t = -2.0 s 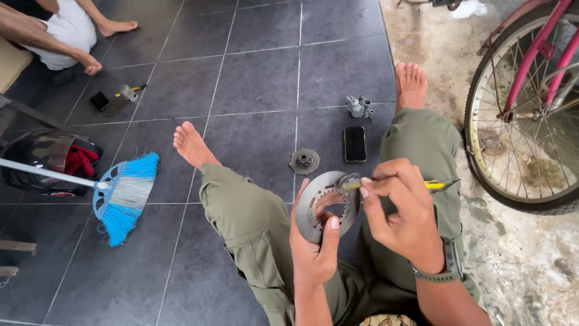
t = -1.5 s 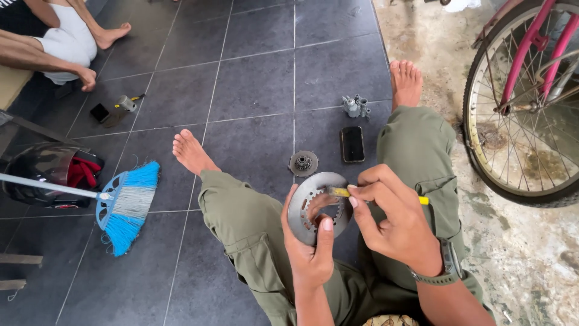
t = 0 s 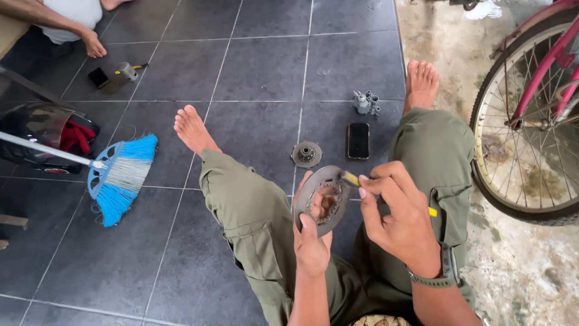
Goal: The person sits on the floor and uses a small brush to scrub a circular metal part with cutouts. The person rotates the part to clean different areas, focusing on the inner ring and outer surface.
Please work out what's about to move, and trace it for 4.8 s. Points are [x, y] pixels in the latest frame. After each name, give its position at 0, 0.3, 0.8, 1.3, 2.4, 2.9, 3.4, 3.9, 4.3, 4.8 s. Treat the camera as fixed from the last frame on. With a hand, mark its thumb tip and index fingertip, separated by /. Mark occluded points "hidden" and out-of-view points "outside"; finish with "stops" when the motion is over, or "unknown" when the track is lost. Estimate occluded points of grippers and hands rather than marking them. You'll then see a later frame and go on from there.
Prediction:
circular metal plate with cutouts: [321, 201] [310, 206] [304, 205] [299, 207] [305, 210] [303, 207] [306, 208] stops
small yellow-handled brush: [387, 194] [376, 195] [363, 202] [354, 211] [356, 213] [356, 211] [373, 201] [370, 206] [365, 209] [363, 210]
left hand: [303, 215]/[308, 175] [289, 221]/[299, 180] [266, 230]/[297, 176] [268, 227]/[291, 178] [271, 229]/[294, 183] [271, 225]/[291, 183] [267, 219]/[293, 180] [274, 218]/[299, 178] [272, 221]/[299, 178] [272, 224]/[300, 180]
right hand: [366, 189]/[367, 192] [355, 191]/[357, 191] [344, 199]/[349, 202] [340, 205]/[341, 207] [338, 207]/[344, 211] [337, 205]/[342, 208] [358, 195]/[359, 189] [348, 198]/[354, 204] [344, 205]/[353, 212] [341, 206]/[352, 214]

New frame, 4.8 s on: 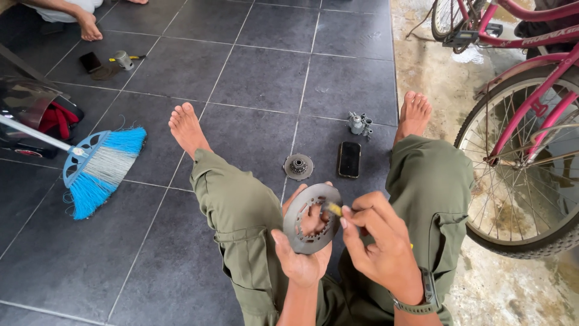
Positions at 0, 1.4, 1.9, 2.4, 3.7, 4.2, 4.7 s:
circular metal plate with cutouts: [312, 219] [316, 214] [324, 220] [316, 220] [312, 219] [327, 223] [323, 223]
small yellow-handled brush: [365, 225] [376, 228] [380, 226] [378, 228] [369, 225] stops
left hand: [273, 230]/[304, 189] [274, 213]/[315, 180] [288, 225]/[326, 188] [279, 226]/[315, 190] [276, 227]/[306, 190] [290, 224]/[325, 194] [290, 230]/[320, 195]
right hand: [345, 219]/[354, 228] [365, 223]/[364, 222] [364, 220]/[368, 225] [364, 224]/[371, 233] [354, 222]/[361, 228] [350, 219]/[356, 227] [353, 217]/[362, 226]

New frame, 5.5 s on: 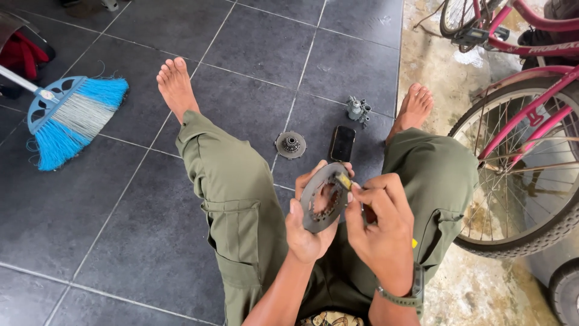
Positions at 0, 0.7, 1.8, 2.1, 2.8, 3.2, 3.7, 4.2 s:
circular metal plate with cutouts: [325, 197] [327, 195] [331, 201] [338, 204] [410, 204] [378, 194] [375, 194] [379, 189]
small yellow-handled brush: [373, 208] [357, 205] [368, 197] [385, 197] [515, 165] [452, 147] [443, 132] [444, 138]
left hand: [293, 200]/[323, 169] [298, 196]/[329, 166] [301, 202]/[331, 172] [304, 205]/[340, 170] [355, 198]/[415, 161] [329, 186]/[377, 148] [323, 178]/[389, 147] [329, 169]/[391, 140]
right hand: [352, 195]/[357, 204] [340, 198]/[344, 204] [346, 199]/[346, 191] [361, 202]/[358, 193] [463, 189]/[445, 177] [438, 169]/[389, 166] [407, 174]/[387, 180] [415, 190]/[399, 165]

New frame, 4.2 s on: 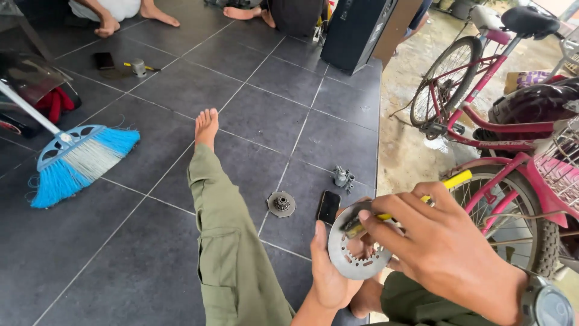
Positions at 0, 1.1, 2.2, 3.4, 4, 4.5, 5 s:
circular metal plate with cutouts: [359, 242] [360, 250] [375, 256] [374, 253] [376, 249] [368, 242] [360, 234]
small yellow-handled brush: [406, 203] [391, 208] [416, 224] [420, 241] [417, 245] [411, 246] [405, 255]
left hand: [319, 222]/[368, 203] [334, 223]/[370, 221] [347, 225]/[401, 227] [347, 223]/[396, 215] [351, 221]/[401, 217] [340, 217]/[387, 210] [321, 219]/[376, 203]
right hand: [388, 245]/[374, 221] [377, 228]/[363, 229] [387, 240]/[376, 235] [387, 249]/[382, 242] [386, 261]/[379, 248] [379, 260]/[369, 249] [367, 273]/[370, 264]

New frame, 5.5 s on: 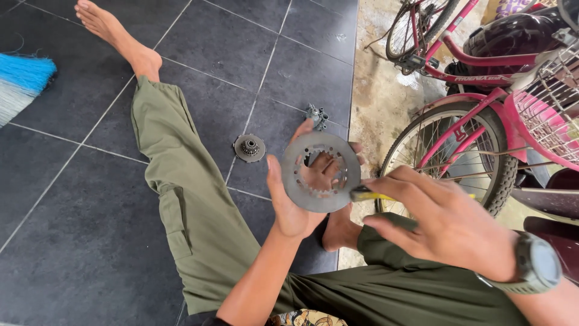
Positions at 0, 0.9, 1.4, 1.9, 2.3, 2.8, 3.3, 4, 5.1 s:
circular metal plate with cutouts: [320, 172] [355, 183] [352, 183] [357, 187] [353, 187] [355, 188] [353, 188] [352, 188] [357, 189]
small yellow-handled brush: [409, 196] [423, 153] [396, 191] [404, 196] [406, 192] [403, 191] [398, 197] [387, 212] [394, 205]
left hand: [270, 157]/[313, 121] [311, 162]/[377, 152] [316, 165]/[365, 146] [321, 168]/[371, 150] [322, 168]/[374, 166] [328, 173]/[364, 178] [330, 171]/[372, 159] [328, 171]/[351, 195] [315, 166]/[387, 170]
right hand: [370, 226]/[372, 179] [396, 153]/[413, 120] [362, 194]/[362, 191] [356, 201]/[365, 197] [365, 192]/[376, 198] [358, 199]/[372, 200] [362, 202]/[373, 209] [346, 218]/[359, 221] [355, 207]/[364, 207]

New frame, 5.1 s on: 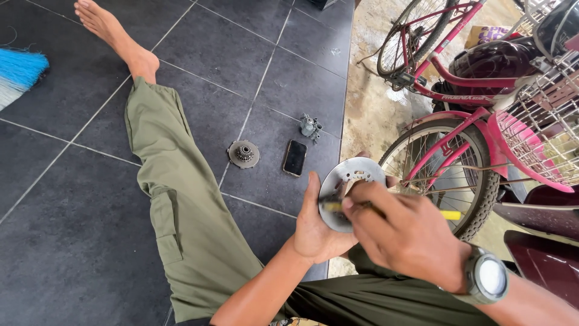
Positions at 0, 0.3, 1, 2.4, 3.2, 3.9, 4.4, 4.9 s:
circular metal plate with cutouts: [353, 195] [351, 195] [347, 191] [335, 189] [339, 192] stops
small yellow-handled brush: [390, 210] [388, 212] [441, 177] [432, 190] [434, 167] [435, 163] [440, 163] [436, 167]
left hand: [314, 172]/[382, 178] [312, 175]/[380, 175] [309, 176]/[348, 149] [294, 181]/[337, 146] [298, 190]/[336, 150] [301, 195]/[335, 154] [300, 194]/[336, 152] [298, 191]/[334, 149]
right hand: [353, 211]/[361, 212] [355, 215]/[360, 214] [403, 175]/[411, 171] [395, 192]/[401, 195] [397, 177]/[403, 183] [395, 176]/[408, 184] [400, 173]/[409, 177] [394, 178]/[405, 185]

